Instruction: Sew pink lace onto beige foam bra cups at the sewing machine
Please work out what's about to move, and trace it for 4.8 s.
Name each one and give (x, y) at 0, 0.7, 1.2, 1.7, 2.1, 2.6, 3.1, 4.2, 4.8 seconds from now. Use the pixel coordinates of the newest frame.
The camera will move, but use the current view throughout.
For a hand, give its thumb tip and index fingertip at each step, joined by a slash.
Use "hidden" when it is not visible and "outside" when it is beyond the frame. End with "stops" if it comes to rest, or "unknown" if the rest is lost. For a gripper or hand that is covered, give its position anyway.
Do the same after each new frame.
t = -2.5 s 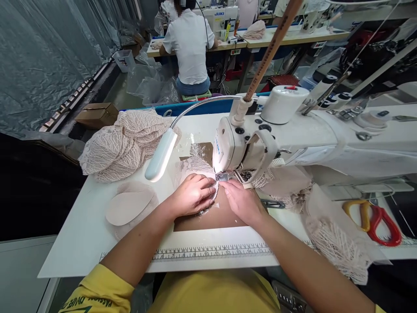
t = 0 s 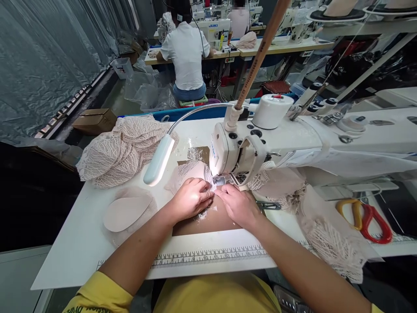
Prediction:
pink lace foam bra cup: (189, 179) (189, 174) (183, 167) (172, 170) stops
pink lace foam bra cup: (128, 215) (128, 215) (128, 215) (128, 215) (127, 221) (206, 245) (209, 221) (204, 216) (203, 210)
left hand: (213, 199)/(214, 195) (210, 195)/(217, 189) (203, 183)/(207, 177) (192, 181)/(194, 167) (117, 210)/(111, 211) (202, 225)/(208, 206) (205, 188)/(203, 192) (210, 198)/(214, 183) (214, 203)/(216, 199)
right hand: (226, 196)/(215, 192) (224, 194)/(214, 186) (226, 195)/(216, 192) (226, 195)/(217, 191) (225, 196)/(216, 192) (227, 203)/(223, 208) (223, 201)/(218, 199) (220, 196)/(216, 189) (229, 194)/(216, 191)

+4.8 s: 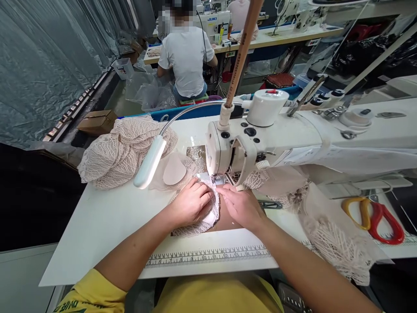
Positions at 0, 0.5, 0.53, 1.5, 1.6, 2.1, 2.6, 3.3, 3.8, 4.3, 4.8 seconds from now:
pink lace foam bra cup: (201, 210) (199, 211) (200, 211) (199, 207) (199, 206) (198, 193) (195, 184) (194, 182) stops
left hand: (211, 203)/(214, 198) (210, 201)/(214, 197) (210, 201)/(214, 196) (207, 199)/(216, 191) (208, 198)/(216, 190) (208, 194)/(217, 187) (207, 192)/(212, 182) (207, 197)/(215, 190) (210, 198)/(216, 187) (208, 202)/(215, 194) (210, 201)/(215, 193)
right hand: (227, 193)/(215, 190) (226, 196)/(213, 193) (226, 196)/(213, 193) (223, 193)/(213, 189) (224, 193)/(214, 187) (224, 192)/(215, 188) (224, 192)/(213, 186) (224, 194)/(214, 188) (225, 193)/(215, 189) (226, 198)/(215, 195) (222, 204)/(216, 205)

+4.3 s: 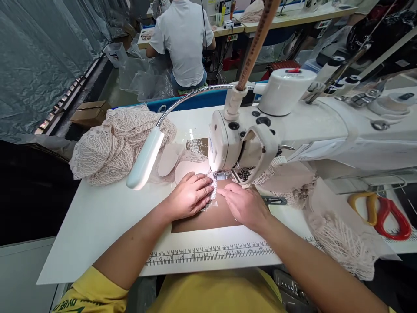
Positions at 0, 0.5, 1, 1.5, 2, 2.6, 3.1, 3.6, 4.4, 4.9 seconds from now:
pink lace foam bra cup: (194, 177) (193, 175) (193, 171) (191, 166) (190, 166) (188, 166) (198, 187) (194, 187) (199, 195) (200, 192)
left hand: (210, 199)/(217, 190) (212, 197)/(217, 189) (211, 191)/(218, 184) (207, 185)/(214, 179) (207, 184)/(213, 177) (210, 188)/(208, 176) (209, 209)/(208, 206) (206, 188)/(199, 197) (207, 198)/(210, 196) (208, 197)/(216, 187)
right hand: (229, 194)/(217, 191) (225, 200)/(217, 201) (229, 194)/(218, 191) (227, 190)/(216, 184) (228, 189)/(215, 182) (227, 188)/(216, 182) (227, 188)/(219, 184) (220, 190)/(212, 182) (225, 212)/(225, 218) (227, 201)/(217, 196)

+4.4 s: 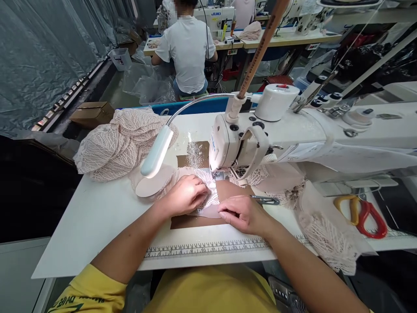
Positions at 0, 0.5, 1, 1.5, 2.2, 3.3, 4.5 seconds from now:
pink lace foam bra cup: (199, 193) (200, 191) (195, 181) (190, 171) (188, 167) (200, 217) (199, 225)
dark metal thread snips: (267, 200) (267, 200) (267, 200) (267, 200) (267, 200) hidden (216, 198)
left hand: (207, 195)/(209, 194) (207, 195)/(215, 186) (204, 192)/(214, 184) (202, 181)/(211, 175) (200, 179)/(204, 173) (206, 195)/(202, 194) (207, 205)/(203, 210)
right hand: (224, 209)/(223, 215) (225, 199)/(215, 195) (227, 201)/(217, 198) (221, 194)/(212, 185) (222, 194)/(214, 185) (255, 202)/(241, 188) (210, 202)/(206, 199)

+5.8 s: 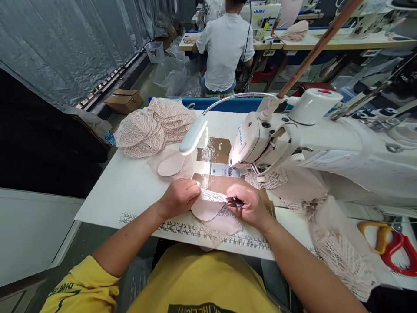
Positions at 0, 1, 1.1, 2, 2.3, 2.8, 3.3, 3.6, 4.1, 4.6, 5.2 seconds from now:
pink lace foam bra cup: (171, 164) (171, 164) (171, 164) (171, 164) (184, 172) (190, 197) (193, 200) (196, 203) (195, 200) (198, 201) (193, 201)
pink lace foam bra cup: (214, 210) (216, 212) (216, 213) (217, 212) (214, 216) (241, 227) stops
dark metal thread snips: (235, 202) (234, 189) (233, 188) (242, 188) (212, 216) (229, 186) (224, 189) (220, 182) (222, 180) (220, 181) (266, 212)
left hand: (197, 190)/(193, 200) (202, 199)/(199, 199) (205, 196)/(202, 198) (190, 169)/(191, 167) (189, 167)/(189, 155) (204, 177)/(203, 178) (196, 183)/(196, 183) (206, 186)/(206, 184) (211, 183)/(212, 183) (215, 183)/(212, 186) (193, 170)/(199, 176)
right hand: (229, 202)/(231, 205) (227, 193)/(222, 183) (227, 193)/(221, 182) (233, 190)/(232, 181) (224, 212)/(215, 218) (220, 190)/(218, 175) (216, 191)/(218, 192) (212, 184)/(213, 189) (224, 180)/(216, 177) (215, 183)/(212, 182) (253, 210)/(259, 215)

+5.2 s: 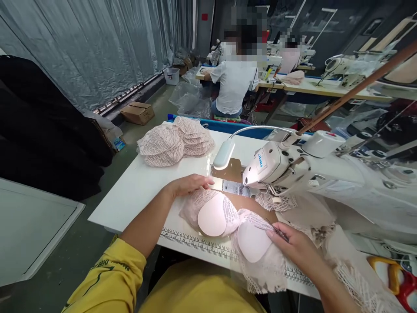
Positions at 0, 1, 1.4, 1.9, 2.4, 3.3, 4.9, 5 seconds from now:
pink lace foam bra cup: (211, 214) (165, 147) stops
pink lace foam bra cup: (257, 246) (195, 138) (190, 131) stops
dark metal thread snips: (280, 234) (202, 154) (291, 219) (340, 227) (307, 255) (254, 246) hidden (340, 268)
foam bra cup with loose lace and mesh: hidden hidden hidden hidden (289, 233) (234, 221) (208, 252) (206, 252)
pink lace and mesh piece: (355, 274) (355, 274) (355, 274) (376, 289) outside outside hidden (328, 300)
left hand: (214, 184)/(215, 190) (175, 148)/(174, 137) (195, 179)/(196, 169) (288, 259)/(289, 256) unknown
right hand: (267, 230)/(271, 237) (201, 156)/(193, 150) (291, 223)/(285, 215) (340, 227)/(332, 222) (301, 251)/(298, 251) (247, 250)/(237, 240) unknown

